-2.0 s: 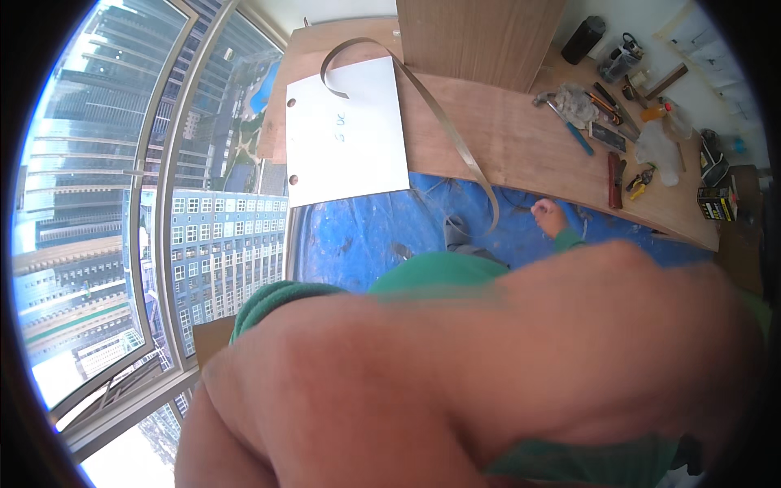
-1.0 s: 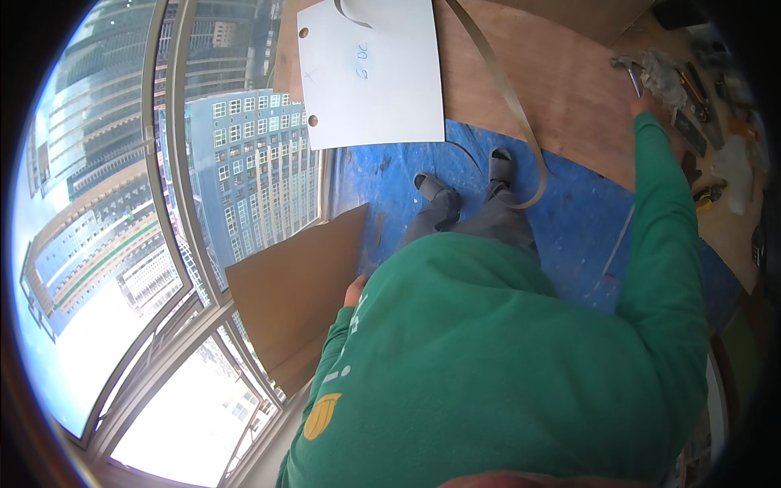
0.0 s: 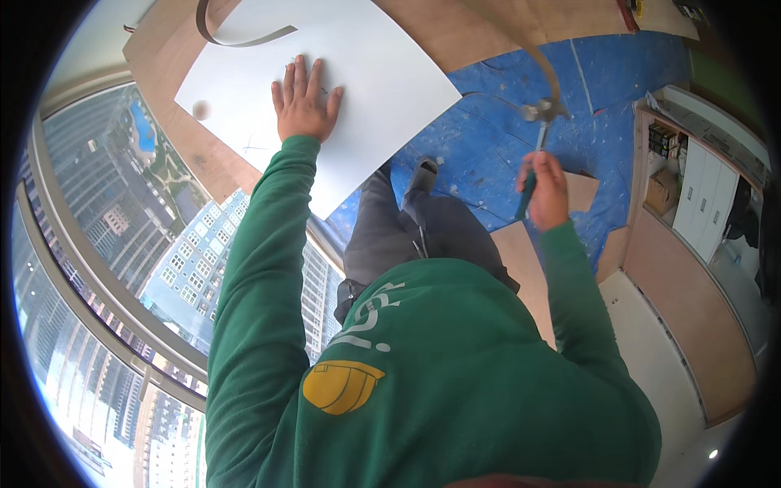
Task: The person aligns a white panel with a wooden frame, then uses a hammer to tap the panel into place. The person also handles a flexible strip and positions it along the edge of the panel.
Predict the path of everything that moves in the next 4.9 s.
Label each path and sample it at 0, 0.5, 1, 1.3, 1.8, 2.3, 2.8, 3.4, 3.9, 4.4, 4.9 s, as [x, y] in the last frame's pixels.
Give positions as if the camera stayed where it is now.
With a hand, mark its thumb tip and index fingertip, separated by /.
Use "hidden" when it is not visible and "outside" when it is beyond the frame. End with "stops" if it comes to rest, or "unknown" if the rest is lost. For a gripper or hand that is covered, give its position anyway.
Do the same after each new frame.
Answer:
claw hammer with teal handle: [537, 152] [415, 149] [426, 179] [391, 229] [401, 213] [455, 101] [443, 106] [434, 110] [438, 106] [379, 153] [422, 117]
right hand: [540, 151]/[526, 164] [417, 154]/[412, 167] [420, 181]/[408, 193] [387, 220]/[380, 236] [407, 200]/[386, 216] [461, 106]/[439, 115] [445, 109]/[428, 119] [436, 113]/[421, 121] [436, 111]/[421, 119] [382, 156]/[376, 157] [418, 126]/[406, 133]

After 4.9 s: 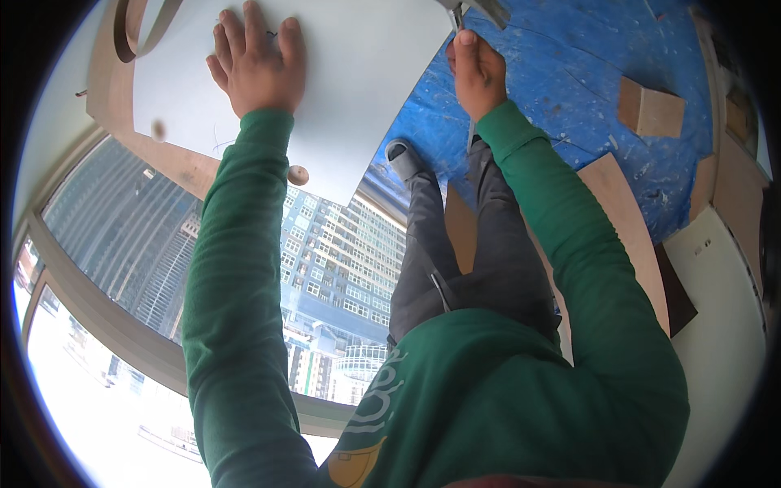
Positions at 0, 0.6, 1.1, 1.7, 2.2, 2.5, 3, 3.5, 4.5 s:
claw hammer with teal handle: [461, 32] [373, 167] [436, 99] [370, 178] [342, 211] [356, 219] [355, 202] [426, 101] [474, 87]
right hand: [455, 40]/[443, 58] [372, 177]/[373, 175] [424, 108]/[424, 118] [365, 184]/[371, 182] [343, 215]/[349, 207] [358, 225]/[377, 217] [354, 208]/[356, 198] [410, 116]/[410, 121] [492, 66]/[467, 120]

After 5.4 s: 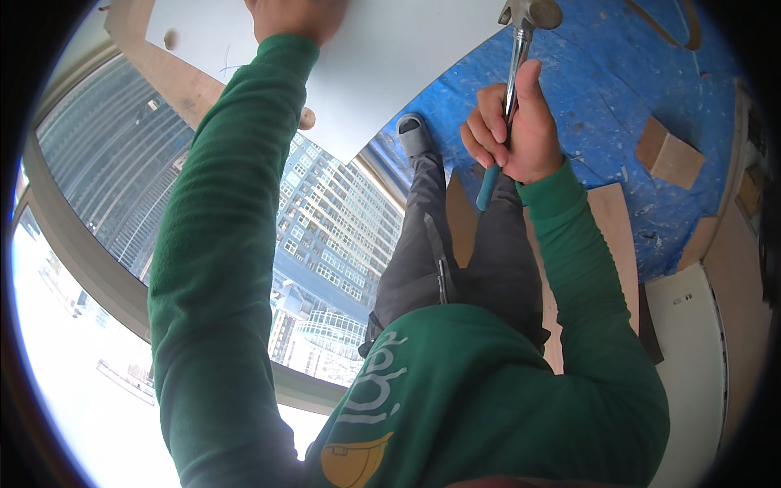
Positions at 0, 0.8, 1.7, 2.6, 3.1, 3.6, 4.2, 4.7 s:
claw hammer with teal handle: [512, 88] [466, 109] [558, 19] [469, 66] [418, 111] [348, 179] [405, 125] [500, 43]
right hand: [534, 61]/[509, 135] [434, 130]/[450, 137] [570, 20]/[536, 32] [463, 77]/[464, 86] [415, 121]/[430, 122] [344, 192]/[367, 185] [397, 131]/[417, 133] [495, 52]/[494, 73]

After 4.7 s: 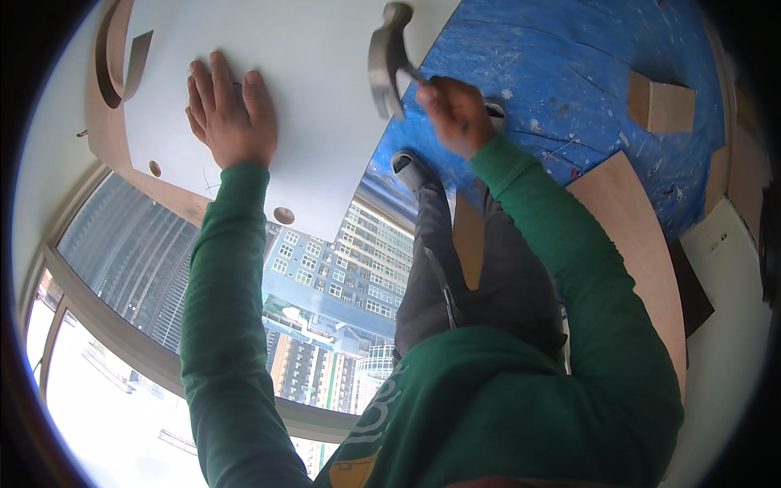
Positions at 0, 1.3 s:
claw hammer with teal handle: [420, 81] [515, 10]
right hand: [415, 95]/[428, 112] [501, 13]/[479, 39]

